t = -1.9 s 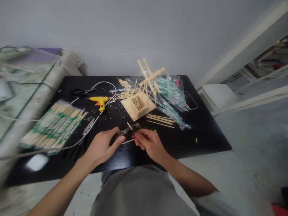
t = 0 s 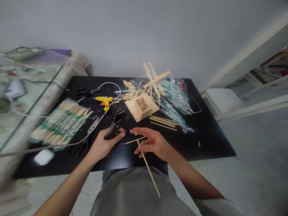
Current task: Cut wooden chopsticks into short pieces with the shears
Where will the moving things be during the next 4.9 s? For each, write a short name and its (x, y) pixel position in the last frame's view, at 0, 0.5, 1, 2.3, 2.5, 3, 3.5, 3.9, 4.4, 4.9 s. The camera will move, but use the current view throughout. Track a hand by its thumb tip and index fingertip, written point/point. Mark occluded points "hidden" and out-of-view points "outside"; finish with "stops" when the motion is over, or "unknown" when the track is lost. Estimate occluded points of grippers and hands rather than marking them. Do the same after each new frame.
black shears: (116, 124) (124, 125) (114, 93) (134, 122) (135, 122) (136, 121) (136, 122) stops
wooden chopstick: (148, 168) (156, 163) (162, 154) (132, 106) (133, 108) (131, 108) (132, 110) (134, 114) (134, 115) (135, 117)
left hand: (125, 133)/(123, 134) (135, 138)/(132, 137) (121, 103)/(119, 103) (126, 126)/(127, 120) (126, 126)/(126, 120) (126, 127)/(126, 121) (125, 128)/(126, 123) (125, 128)/(126, 126) (126, 128)/(126, 125) (128, 128)/(127, 128)
right hand: (139, 149)/(134, 131) (138, 152)/(132, 136) (142, 143)/(140, 137) (139, 121)/(140, 123) (139, 121)/(140, 124) (139, 121)/(140, 124) (140, 122)/(141, 125) (140, 122)/(141, 125) stops

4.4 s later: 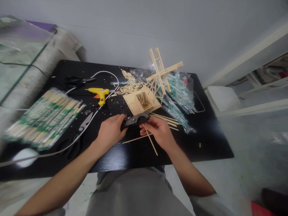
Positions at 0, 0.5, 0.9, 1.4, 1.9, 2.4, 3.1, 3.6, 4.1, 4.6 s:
black shears: (135, 121) (135, 121) (125, 109) (123, 109) (124, 110) (124, 110) (125, 111) (128, 115) (134, 122) (134, 122)
wooden chopstick: (151, 139) (152, 141) (154, 153) (166, 128) stops
wooden chopstick: (140, 138) (140, 138) (140, 138) (140, 138) (140, 138) (141, 137) (140, 131) (148, 124) (147, 126) (146, 126)
left hand: (124, 125)/(124, 122) (126, 125)/(125, 125) (131, 118)/(129, 124) (130, 117)/(127, 124) (130, 118)/(127, 124) (130, 118)/(128, 124) (131, 119)/(127, 125) (130, 122)/(128, 126) (127, 126)/(130, 120) (128, 126)/(131, 123)
right hand: (141, 123)/(142, 125) (142, 124)/(143, 125) (143, 127)/(141, 121) (159, 122)/(155, 121) (156, 119)/(153, 120) (156, 133)/(155, 132) (165, 122)/(167, 119) (146, 122)/(146, 122) (142, 121)/(144, 124) (142, 121)/(143, 126)

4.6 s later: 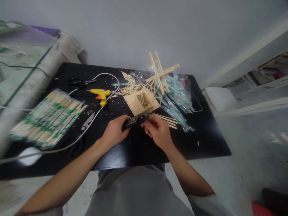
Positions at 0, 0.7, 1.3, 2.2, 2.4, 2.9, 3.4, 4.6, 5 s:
wooden chopstick: (147, 124) (146, 124) (147, 125) (147, 124) (147, 127) (150, 130) (154, 135) stops
left hand: (129, 126)/(132, 122) (130, 125)/(129, 126) (128, 127)/(127, 128) (128, 126)/(127, 128) (128, 127)/(128, 128) (128, 128)/(127, 130) stops

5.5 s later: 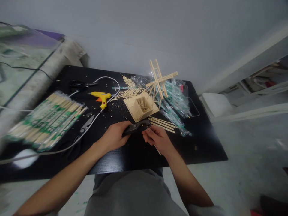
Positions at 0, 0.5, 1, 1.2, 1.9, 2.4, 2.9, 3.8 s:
black shears: (136, 127) (137, 128) (127, 119) (126, 118) (131, 120) (137, 126) (137, 126) (134, 123)
wooden chopstick: (153, 140) (153, 143) (152, 141) (152, 144) (150, 148) (152, 146) stops
left hand: (128, 133)/(131, 132) (129, 133)/(128, 136) (134, 128)/(130, 135) (133, 126)/(132, 133) (131, 125)/(129, 128) (128, 131)/(131, 125) (128, 131)/(129, 128) (131, 128)/(128, 132)
right hand: (145, 128)/(142, 134) (145, 128)/(143, 135) (145, 127)/(142, 132) (144, 128)/(140, 122) (144, 129)/(141, 128) (145, 128)/(146, 130) (145, 128)/(147, 131) (145, 128)/(144, 126)

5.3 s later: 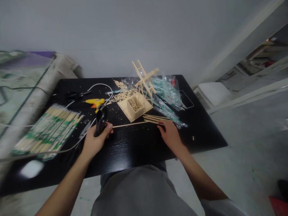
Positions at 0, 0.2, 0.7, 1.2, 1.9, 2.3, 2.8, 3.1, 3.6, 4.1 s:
black shears: (101, 120) (94, 119) (95, 115) (122, 105) (118, 115) (119, 118) (119, 118) (120, 117) (118, 117) (116, 123)
wooden chopstick: (158, 124) (158, 124) (156, 125) (132, 132) (129, 129) (128, 126) (129, 125) stops
wooden chopstick: (129, 125) (124, 130) (118, 138) (129, 129) (128, 125) (127, 123) (128, 123) (128, 123) (127, 123) (127, 120)
left hand: (113, 125)/(111, 130) (108, 123)/(106, 127) (108, 120)/(106, 127) (124, 113)/(120, 116) (128, 125)/(126, 123) (129, 127)/(127, 126) (130, 127)/(127, 126) (130, 127)/(127, 126) (127, 126)/(125, 124) (103, 131)/(105, 119)
right hand: (158, 125)/(157, 124) (158, 125)/(154, 125) (157, 124)/(156, 127) (130, 133)/(130, 131) (128, 130)/(126, 129) (128, 132)/(127, 134) stops

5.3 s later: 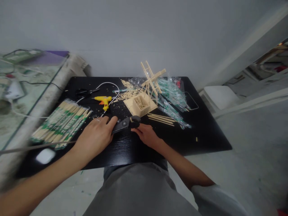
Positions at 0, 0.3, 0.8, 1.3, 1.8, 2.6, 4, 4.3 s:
black shears: (125, 124) (125, 123) (118, 121) (123, 128) (127, 130) (129, 131) (126, 133) (117, 122)
wooden chopstick: (134, 125) (134, 125) (135, 129) (151, 124) stops
wooden chopstick: (131, 121) (131, 120) (123, 119) (136, 138) (139, 134) (143, 140) (148, 153) (146, 155)
left hand: (109, 128)/(113, 125) (105, 128)/(111, 126) (107, 127)/(110, 120) (121, 132)/(119, 136) (128, 132)/(124, 137) (129, 135)/(123, 140) (126, 136)/(117, 147) (126, 128)/(125, 131)
right hand: (131, 130)/(131, 133) (131, 130)/(131, 132) (137, 131)/(136, 130) (154, 127)/(153, 127) (134, 131)/(134, 135) (137, 133)/(137, 139) (139, 140)/(136, 123) (138, 141)/(133, 126)

